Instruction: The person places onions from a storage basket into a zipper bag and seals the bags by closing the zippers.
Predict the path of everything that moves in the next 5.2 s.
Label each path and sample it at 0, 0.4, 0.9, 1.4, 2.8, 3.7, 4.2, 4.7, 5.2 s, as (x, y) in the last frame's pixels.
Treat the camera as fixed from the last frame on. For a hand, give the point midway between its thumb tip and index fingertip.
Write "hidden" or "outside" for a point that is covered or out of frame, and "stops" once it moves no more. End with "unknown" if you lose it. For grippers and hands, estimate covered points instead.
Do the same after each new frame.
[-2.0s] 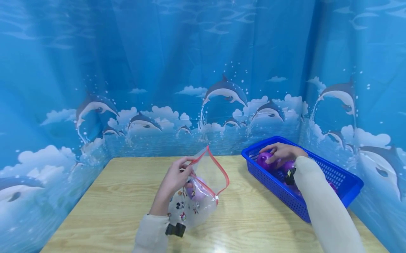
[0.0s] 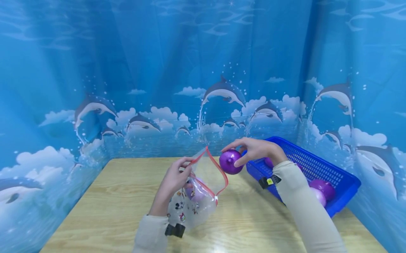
dark purple onion: (231, 162) (226, 166) (219, 166) (215, 167) (202, 180) (201, 184) stops
left hand: (193, 163) (193, 164) (192, 163) (191, 162) (187, 158) stops
right hand: (227, 159) (223, 164) (215, 165) (210, 165) (206, 175) (216, 163) (244, 163) (272, 170) (284, 180)

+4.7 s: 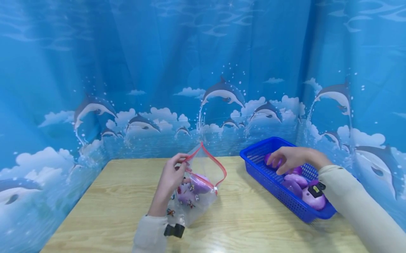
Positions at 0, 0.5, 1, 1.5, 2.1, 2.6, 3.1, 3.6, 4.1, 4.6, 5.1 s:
light purple onion: (292, 188) (292, 188) (292, 188) (293, 188) (293, 180) (288, 171) (276, 168) (265, 168) (255, 169) (245, 170) (239, 170)
right hand: (271, 170) (284, 180) (283, 185) (287, 187) (288, 179) (283, 168) (271, 164) (260, 165) (251, 166) (242, 167) (235, 166)

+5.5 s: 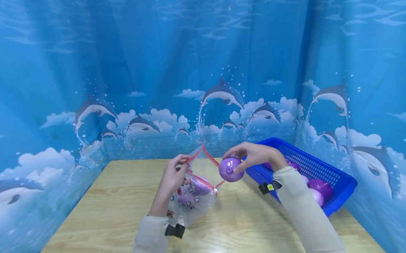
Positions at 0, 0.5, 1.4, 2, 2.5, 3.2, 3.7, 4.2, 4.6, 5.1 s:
light purple onion: (231, 169) (225, 169) (214, 172) (207, 175) (202, 180) (197, 192) stops
right hand: (227, 166) (221, 167) (210, 170) (205, 172) (202, 176) (201, 178) (208, 174) (219, 169) (230, 166) (244, 163)

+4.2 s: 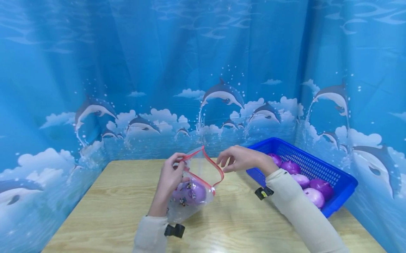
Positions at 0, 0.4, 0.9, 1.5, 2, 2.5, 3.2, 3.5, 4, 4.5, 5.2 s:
pale and purple onion: (300, 181) (300, 181) (300, 181) (300, 181) (300, 181) (300, 181) (296, 183) (295, 183) (293, 179) (287, 168) (272, 161)
right hand: (220, 169) (230, 166) (245, 163) (266, 164) (279, 166) (288, 169) (292, 175) (290, 174) (287, 175) (282, 164) (267, 157)

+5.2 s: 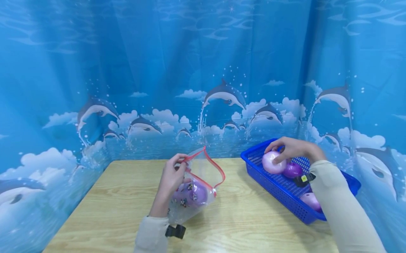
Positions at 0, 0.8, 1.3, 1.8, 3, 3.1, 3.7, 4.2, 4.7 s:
pale and purple onion: (274, 162) (258, 164) (248, 165) (239, 166) (223, 169) (222, 170) (219, 171) stops
right hand: (268, 159) (251, 160) (243, 162) (234, 163) (218, 166) (217, 167) (213, 168) stops

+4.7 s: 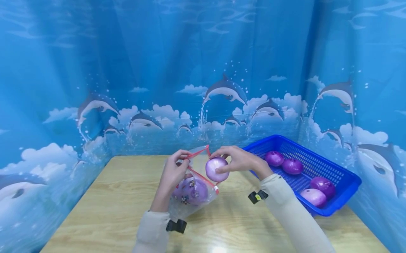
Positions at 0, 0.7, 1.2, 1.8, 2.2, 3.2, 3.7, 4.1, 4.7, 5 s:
clear zipper bag with red seal: (195, 185) (194, 185) (195, 186) (193, 186) (189, 187) stops
pale and purple onion: (217, 169) (215, 170) (211, 172) (206, 178) (202, 183) (199, 188) stops
right hand: (212, 166) (210, 167) (208, 167) (210, 173) (207, 179) (211, 172) (235, 167) (262, 170) (297, 183) (302, 188)

